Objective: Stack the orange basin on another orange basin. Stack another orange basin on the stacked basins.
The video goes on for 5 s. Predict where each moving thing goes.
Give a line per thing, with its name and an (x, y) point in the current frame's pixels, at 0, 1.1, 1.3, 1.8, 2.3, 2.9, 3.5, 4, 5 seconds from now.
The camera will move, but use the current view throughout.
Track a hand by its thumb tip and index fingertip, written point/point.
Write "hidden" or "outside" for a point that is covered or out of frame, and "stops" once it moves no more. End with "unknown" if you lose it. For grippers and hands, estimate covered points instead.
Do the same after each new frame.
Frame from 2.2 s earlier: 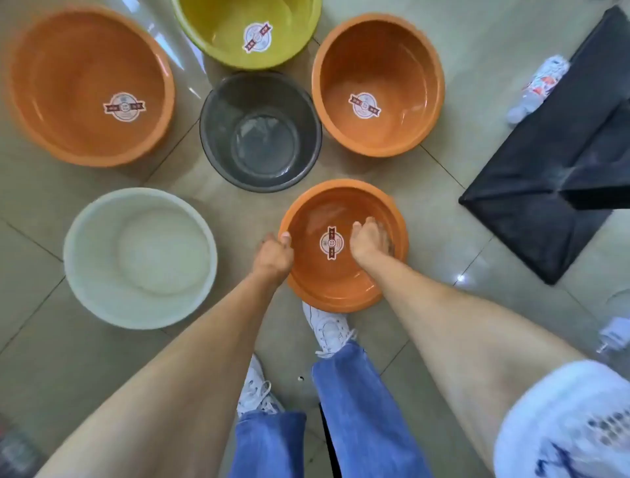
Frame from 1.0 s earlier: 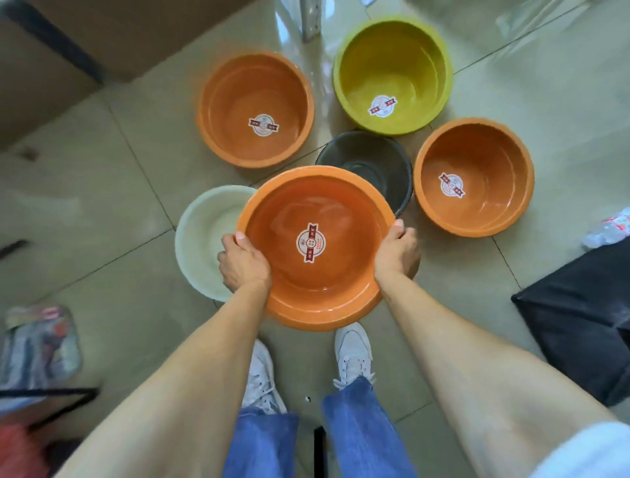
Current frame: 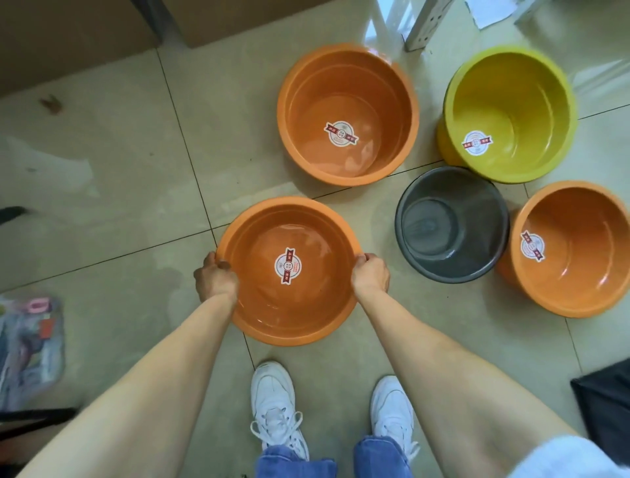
orange plastic basin: (288, 271) (293, 288) (293, 288) (293, 288) hidden hidden hidden hidden hidden
orange plastic basin: (348, 115) (348, 117) (347, 122) (323, 136) (277, 268) (291, 273) (394, 212) stops
orange plastic basin: (572, 248) (572, 248) (572, 248) (572, 248) (572, 248) (572, 248) (572, 248) (565, 248) (606, 240)
left hand: (216, 262)/(215, 255) (282, 127)/(281, 124) (276, 133)/(277, 132) (210, 156)/(227, 165) (172, 282)/(192, 285) (210, 285)/(212, 287) (479, 219)/(475, 221) (566, 197)/(547, 185) (579, 167)/(562, 186)
right hand: (366, 254)/(363, 258) (413, 122)/(405, 127) (418, 122)/(408, 123) (428, 128)/(408, 135) (381, 251)/(367, 252) (369, 278)/(368, 273) (542, 260)/(522, 261) outside/(623, 299) outside

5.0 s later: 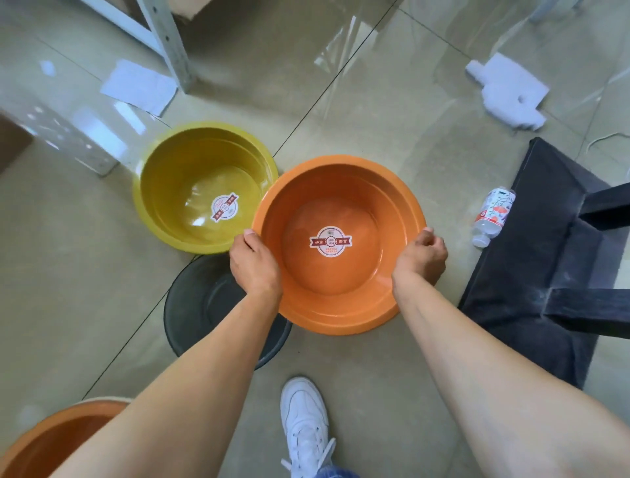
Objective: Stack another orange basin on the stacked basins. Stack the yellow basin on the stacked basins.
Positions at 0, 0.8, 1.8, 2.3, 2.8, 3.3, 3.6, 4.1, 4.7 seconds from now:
orange plastic basin: (339, 244) (52, 451) outside (161, 442) (161, 442) (161, 442) (161, 442) (161, 442) hidden
yellow plastic basin: (206, 188) (206, 188) (206, 188) (206, 188) (205, 190) (211, 185) (193, 173) (65, 294) outside
left hand: (241, 231)/(257, 242) outside outside (93, 345)/(107, 332) (147, 223)/(129, 225) (150, 219)/(150, 213) (117, 222)/(125, 214) outside outside
right hand: (434, 229)/(417, 240) (155, 358)/(165, 361) (139, 427)/(152, 417) (196, 290)/(194, 302) (277, 191)/(275, 208) (273, 183)/(273, 181) (269, 171)/(267, 170) (179, 239)/(168, 254) (101, 455)/(100, 475)

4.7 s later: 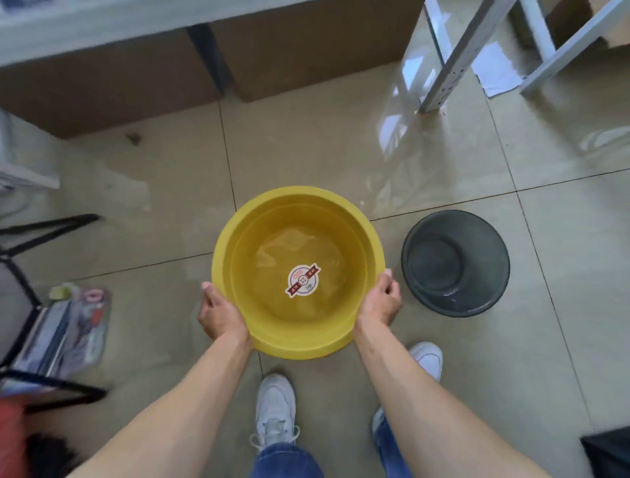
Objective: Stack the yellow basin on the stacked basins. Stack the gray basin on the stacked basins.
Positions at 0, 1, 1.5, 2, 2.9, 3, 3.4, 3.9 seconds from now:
yellow plastic basin: (298, 272) (301, 291) stops
gray translucent basin: (456, 263) (456, 263) (456, 263) (451, 264) (334, 261) (316, 270) (298, 289) (298, 288)
left hand: (203, 284)/(220, 289) (250, 287)/(236, 283) (399, 244)/(395, 241) (412, 237)/(408, 238) (259, 241)/(270, 251) (241, 254)/(249, 262) (239, 289)/(239, 291) (244, 289)/(238, 293)
right hand: (389, 272)/(373, 281) (366, 289)/(369, 296) (492, 280)/(480, 285) (509, 271)/(497, 271) (418, 243)/(407, 253) (396, 251)/(391, 261) (362, 273)/(362, 273) (356, 273)/(357, 274)

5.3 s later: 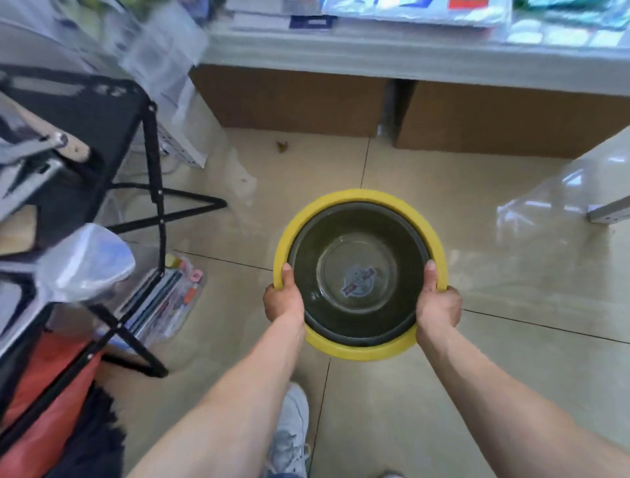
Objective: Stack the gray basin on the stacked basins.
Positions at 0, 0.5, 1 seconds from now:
yellow plastic basin: (360, 274) (297, 226) (292, 218)
gray translucent basin: (358, 274) (297, 226) (294, 218)
left hand: (282, 263)/(287, 286) (228, 223)/(231, 243) (231, 213)/(236, 229)
right hand: (435, 260)/(429, 291) (358, 213)/(360, 238) (349, 210)/(349, 232)

